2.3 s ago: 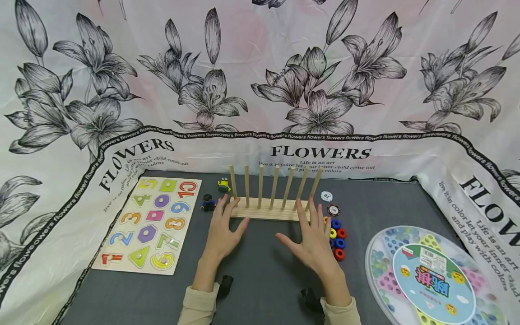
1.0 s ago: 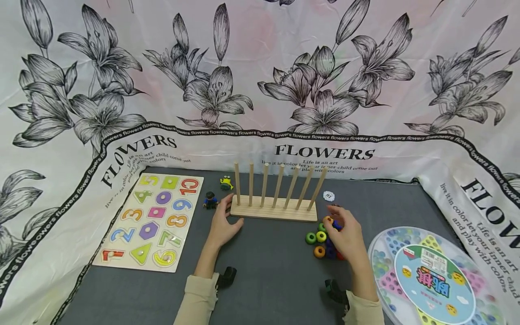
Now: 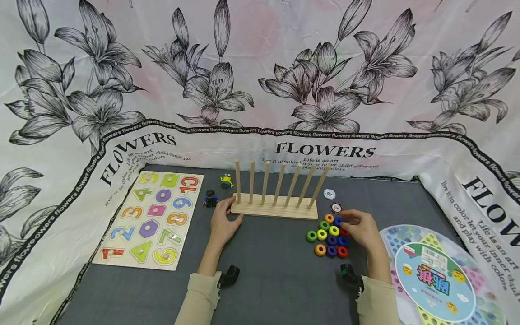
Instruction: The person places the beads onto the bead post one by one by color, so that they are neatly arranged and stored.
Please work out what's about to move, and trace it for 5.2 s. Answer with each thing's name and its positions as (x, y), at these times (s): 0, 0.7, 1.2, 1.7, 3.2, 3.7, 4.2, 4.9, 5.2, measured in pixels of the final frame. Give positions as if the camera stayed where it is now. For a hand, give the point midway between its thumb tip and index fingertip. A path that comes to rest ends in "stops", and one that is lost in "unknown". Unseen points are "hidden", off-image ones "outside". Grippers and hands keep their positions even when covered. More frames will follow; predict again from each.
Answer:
blue wooden bead: (339, 221) (339, 219) (341, 209) (326, 196) (307, 192) (302, 190) (271, 181) (238, 162) (238, 163)
right hand: (343, 219) (342, 219) (344, 208) (329, 194) (311, 190) (306, 188) (275, 180) (243, 162) (242, 163)

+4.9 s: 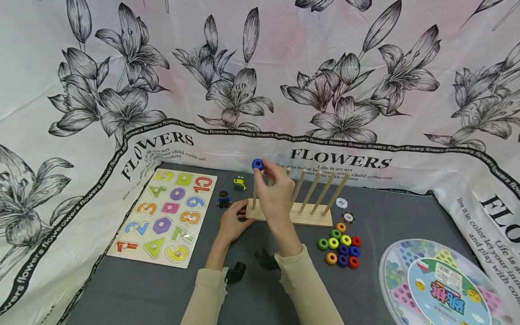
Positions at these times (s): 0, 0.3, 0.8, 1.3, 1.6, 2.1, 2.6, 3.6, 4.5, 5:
blue wooden bead: (258, 164) (257, 166) (255, 188) (253, 203) (253, 207) stops
right hand: (263, 164) (261, 165) (260, 188) (258, 204) (259, 206) (288, 209) (358, 229) (363, 247) stops

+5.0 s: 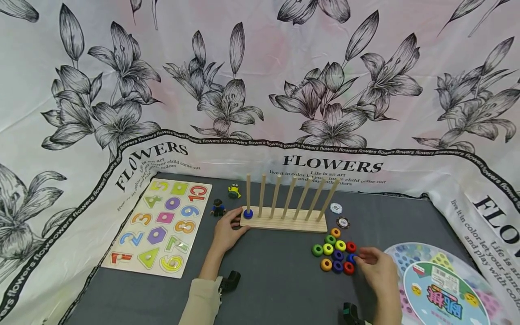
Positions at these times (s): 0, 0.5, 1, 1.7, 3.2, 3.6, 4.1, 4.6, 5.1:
blue wooden bead: (353, 258) (354, 257) (356, 256) (339, 216) (247, 172) (247, 176) (247, 190) (247, 208) (247, 211)
right hand: (360, 254) (359, 254) (359, 253) (342, 214) (250, 169) (249, 174) (250, 189) (254, 208) (254, 212)

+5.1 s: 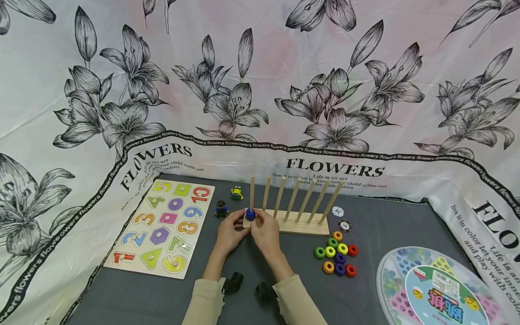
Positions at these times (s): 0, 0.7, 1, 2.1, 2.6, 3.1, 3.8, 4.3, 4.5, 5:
orange wooden bead: (337, 236) (337, 236) (337, 236) (336, 235) (335, 234) (331, 225) (302, 211) (284, 196) (279, 188) (270, 177)
right hand: (258, 214) (286, 214) (313, 215) (339, 234) (336, 231) (333, 223) (305, 210) (290, 195) (284, 187) (274, 175)

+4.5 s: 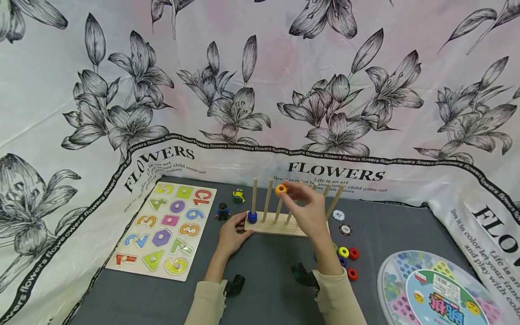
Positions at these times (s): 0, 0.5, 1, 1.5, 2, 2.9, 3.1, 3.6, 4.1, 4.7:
orange wooden bead: (281, 190) (273, 179) (272, 177) (270, 182) (267, 202) (264, 220) stops
right hand: (286, 189) (276, 178) (275, 176) (275, 182) (271, 201) (274, 222) (285, 222) (329, 227) (334, 259) (331, 269)

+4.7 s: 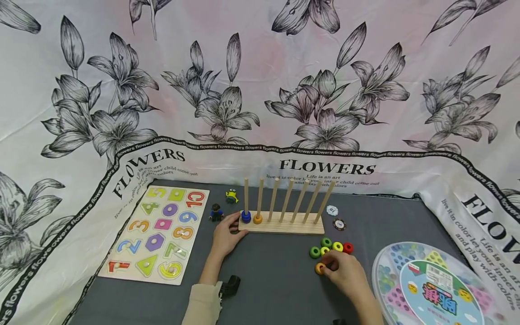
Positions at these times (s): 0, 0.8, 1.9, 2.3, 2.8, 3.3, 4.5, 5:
orange wooden bead: (320, 268) (304, 271) (295, 239) (283, 210) (265, 181) (262, 176) (259, 201) (258, 211)
right hand: (325, 265) (307, 272) (298, 238) (286, 210) (269, 182) (266, 176) (265, 201) (265, 212)

